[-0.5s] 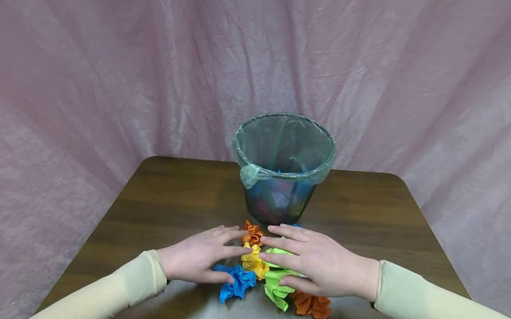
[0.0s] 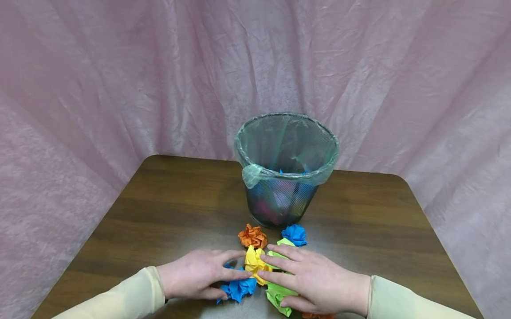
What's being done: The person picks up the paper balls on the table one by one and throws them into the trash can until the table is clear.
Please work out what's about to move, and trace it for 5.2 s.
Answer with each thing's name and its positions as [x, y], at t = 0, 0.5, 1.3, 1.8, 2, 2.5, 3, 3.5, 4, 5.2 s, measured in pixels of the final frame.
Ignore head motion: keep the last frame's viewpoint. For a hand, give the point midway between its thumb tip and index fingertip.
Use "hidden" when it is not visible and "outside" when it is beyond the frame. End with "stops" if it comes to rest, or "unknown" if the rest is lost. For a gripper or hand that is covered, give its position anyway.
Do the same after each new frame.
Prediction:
blue paper ball: [238, 287] [238, 284] [225, 263] [226, 253] [225, 251] [221, 245] [216, 242] [216, 248] [214, 250] [206, 235]
left hand: [238, 283] [236, 288] [222, 260] [229, 275] [229, 273] [222, 265] [212, 263] [210, 260] [210, 261] [204, 246]
right hand: [267, 288] [266, 290] [262, 288] [261, 287] [261, 287] [260, 288] [258, 288] [257, 286] [256, 287] [248, 280]

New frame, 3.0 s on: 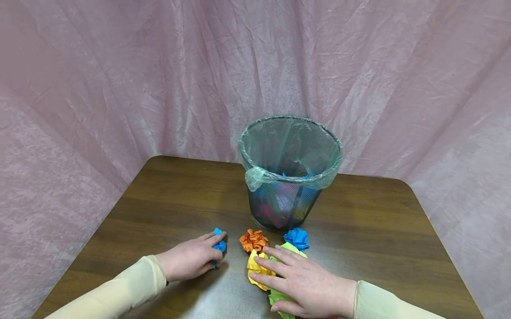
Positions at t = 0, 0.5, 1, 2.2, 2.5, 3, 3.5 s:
blue paper ball: [218, 245] [217, 250] [215, 252] [208, 237] [205, 222] [203, 197] [205, 169]
left hand: [214, 265] [212, 262] [212, 263] [206, 248] [204, 233] [202, 209] [206, 180]
right hand: [259, 291] [258, 290] [257, 290] [250, 284] [247, 281] [248, 259] [271, 216]

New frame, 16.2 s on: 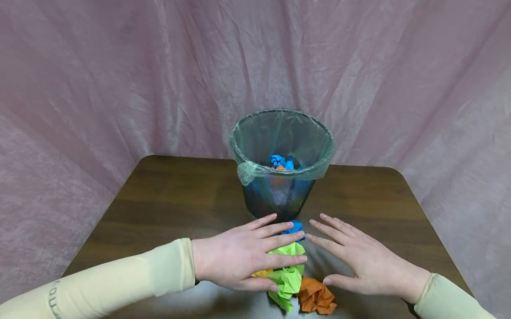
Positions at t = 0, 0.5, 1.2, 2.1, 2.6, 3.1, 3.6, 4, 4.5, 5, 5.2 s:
large orange paper ball: [316, 296] [316, 296] [318, 287] [328, 269] [334, 261] [330, 259] [344, 237] [359, 206] [369, 165] [356, 126] [332, 120]
left hand: [288, 273] [276, 286] [282, 290] unknown
right hand: [311, 257] [311, 298] [311, 288] [321, 274] [326, 266] [323, 265] [338, 245] [352, 214] [360, 174] [347, 138] [328, 131]

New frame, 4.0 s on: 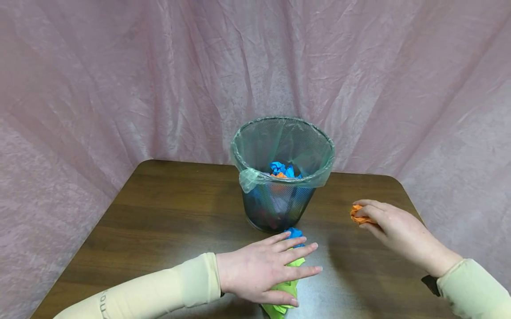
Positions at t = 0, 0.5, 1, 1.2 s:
large orange paper ball: [361, 214] [371, 173] [359, 135] [335, 128]
left hand: [305, 284] [312, 274] [317, 261] [312, 256]
right hand: [353, 222] [361, 182] [349, 146] [330, 139]

